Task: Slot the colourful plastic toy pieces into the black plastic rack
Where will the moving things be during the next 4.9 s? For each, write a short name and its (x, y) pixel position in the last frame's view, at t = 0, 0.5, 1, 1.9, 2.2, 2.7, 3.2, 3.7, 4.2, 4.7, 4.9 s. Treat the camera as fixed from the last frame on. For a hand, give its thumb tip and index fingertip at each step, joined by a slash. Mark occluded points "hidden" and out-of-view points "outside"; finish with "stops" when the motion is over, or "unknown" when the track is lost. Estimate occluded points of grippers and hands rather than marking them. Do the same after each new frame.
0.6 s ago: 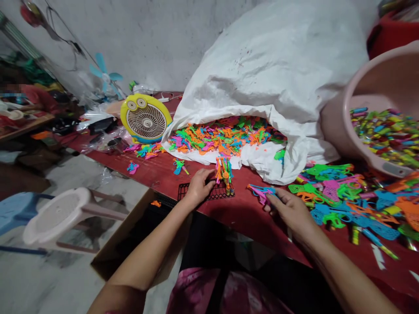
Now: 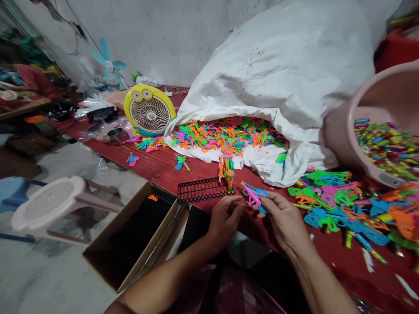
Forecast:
blue and pink toy gun: (256, 197) (264, 210) (261, 208) (257, 199) (251, 192) (247, 188) (249, 190) (245, 190) (248, 192) (245, 189) (243, 188)
left hand: (245, 206)/(245, 201) (261, 207)/(257, 214) (258, 211)/(259, 221) (240, 203)/(241, 199) (228, 194)/(227, 188) (233, 192)/(229, 193) (236, 194)/(233, 195) stops
right hand: (260, 196)/(258, 195) (279, 208)/(263, 206) (268, 205)/(265, 204) (250, 199)/(250, 198) (246, 192)/(246, 193) (242, 190)/(243, 192) (245, 193)/(246, 195) (241, 193)/(246, 202) (243, 195)/(246, 200) (241, 193)/(246, 201) (240, 191)/(247, 203)

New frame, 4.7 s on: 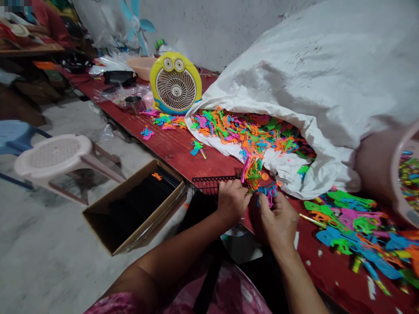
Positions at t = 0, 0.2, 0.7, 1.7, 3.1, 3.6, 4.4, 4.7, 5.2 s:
blue and pink toy gun: (267, 192) (267, 190) (267, 190) (279, 192) (283, 210) (274, 207) (275, 185) stops
left hand: (252, 193)/(247, 195) (251, 194)/(247, 195) (250, 194)/(246, 196) (252, 195)/(247, 195) (265, 216)/(263, 217) (261, 204)/(256, 211) (250, 195)/(247, 193) stops
right hand: (263, 195)/(265, 204) (263, 193)/(267, 206) (262, 193)/(266, 204) (275, 193)/(273, 194) (266, 201)/(272, 205) (272, 213)/(268, 216) (274, 189)/(267, 194) (270, 188)/(267, 190) (268, 189)/(265, 192)

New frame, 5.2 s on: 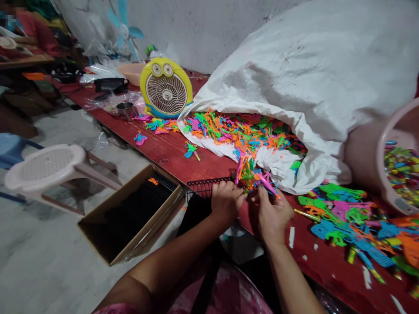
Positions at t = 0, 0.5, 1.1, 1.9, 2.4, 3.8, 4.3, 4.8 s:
black plastic rack: (213, 188) (213, 186) (212, 188) (220, 184) (219, 183) (220, 185) (223, 184) (225, 186)
bunch of colourful toy guns: (245, 171) (245, 171) (246, 172) (253, 175) (252, 174) (253, 175) (255, 175) (257, 175)
small blue foil tube: hidden hidden hidden hidden hidden (261, 194) (309, 180) (287, 212)
left hand: (246, 195)/(242, 194) (246, 195)/(243, 195) (245, 195)/(242, 194) (248, 202)/(248, 196) (247, 202)/(247, 197) (249, 201)/(248, 196) (251, 203)/(247, 198) (252, 216)/(258, 205)
right hand: (261, 187)/(259, 190) (262, 191)/(261, 194) (266, 182)/(266, 188) (257, 201)/(253, 199) (259, 201)/(257, 201) (258, 197)/(261, 204) (287, 185)/(286, 191) (281, 210)/(284, 223)

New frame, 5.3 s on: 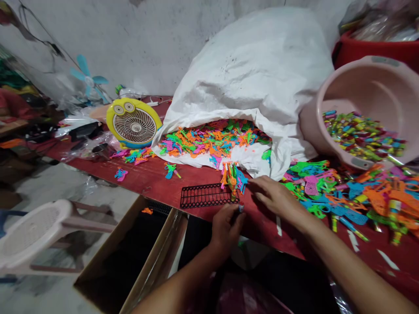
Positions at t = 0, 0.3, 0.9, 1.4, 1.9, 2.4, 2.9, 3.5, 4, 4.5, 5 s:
blue and pink toy gun: (241, 181) (241, 179) (271, 204) (266, 205) (264, 205) (284, 209) (277, 212) (278, 213) (277, 213) (272, 210) (265, 212)
small blue foil tube: (240, 209) (240, 210) (267, 210) (257, 210) (261, 210) (261, 214) (262, 213) (261, 214) (263, 214) (262, 218) (258, 214)
left hand: (243, 215)/(245, 218) (243, 215)/(245, 218) (277, 218)/(276, 219) (265, 217)/(265, 218) (269, 216)/(267, 213) (269, 217)/(262, 217) (267, 218)/(263, 219) (267, 218)/(263, 219) (266, 219)/(264, 221) (264, 223)/(262, 227) (271, 227)/(267, 233)
right hand: (255, 194)/(245, 186) (248, 184)/(244, 182) (270, 220)/(270, 204) (276, 213)/(272, 204) (270, 216)/(269, 201) (287, 217)/(292, 214) (282, 223)/(285, 215) (283, 226)/(285, 215) (282, 227)/(282, 216) (276, 224)/(276, 217) (269, 220)/(264, 213)

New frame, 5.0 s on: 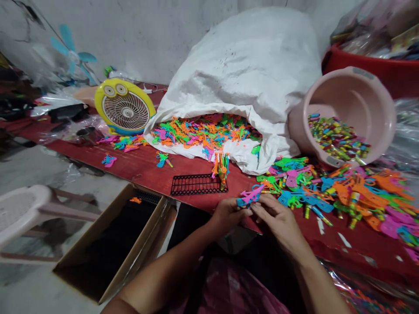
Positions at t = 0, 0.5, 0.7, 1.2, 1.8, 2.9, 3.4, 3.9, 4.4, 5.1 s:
black plastic rack: (199, 184) (199, 184) (200, 184) (203, 191) (203, 191) (203, 191) (198, 189) (184, 188) (211, 194) (222, 185)
blue and pink toy gun: (251, 197) (249, 180) (244, 176) (242, 174) (240, 174) (243, 174) (240, 175) hidden hidden hidden
bunch of colourful toy guns: (221, 167) (221, 167) (222, 166) (227, 170) (227, 170) (228, 171) (226, 168) (230, 164) (234, 161) (224, 162)
small blue foil tube: (244, 201) (240, 197) (231, 186) hidden hidden hidden hidden hidden hidden hidden
left hand: (255, 211)/(251, 216) (222, 197)/(224, 192) (216, 194)/(214, 186) (220, 198)/(222, 190) (219, 198)/(222, 191) (219, 197)/(222, 191) (226, 188)/(225, 174) (246, 175)/(239, 176) (245, 157)/(236, 153) (233, 153)/(238, 148)
right hand: (254, 205)/(250, 199) (244, 188)/(249, 193) (235, 184)/(242, 189) (237, 184)/(241, 191) (234, 184)/(240, 191) (238, 184)/(246, 193) (235, 186)/(237, 190) (234, 188)/(231, 185) (227, 178)/(227, 177) (225, 169)/(223, 166)

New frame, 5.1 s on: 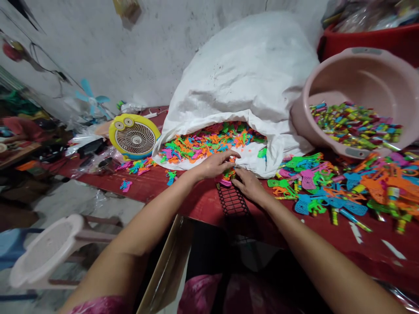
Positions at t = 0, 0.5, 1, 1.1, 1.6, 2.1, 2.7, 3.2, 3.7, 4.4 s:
green and orange toy gun: (280, 187) (280, 187) (280, 187) (280, 187) (284, 186) (285, 193) (269, 197) (272, 196) (271, 181) (260, 174)
left hand: (234, 164)/(240, 158) (233, 164)/(237, 160) (232, 164)/(234, 165) (232, 164)/(234, 165) (234, 186)/(235, 151) (230, 170)/(235, 157) (229, 170)/(235, 157) (232, 181)/(241, 164) (231, 176)/(241, 167) (228, 178)/(239, 166)
right hand: (232, 180)/(230, 176) (237, 183)/(233, 176) (293, 193)/(291, 187) (287, 189)/(290, 183) (291, 185)/(282, 175) (294, 190)/(285, 182) (274, 192)/(263, 188) (277, 202)/(266, 186) (272, 181)/(274, 183) (260, 186)/(260, 186)

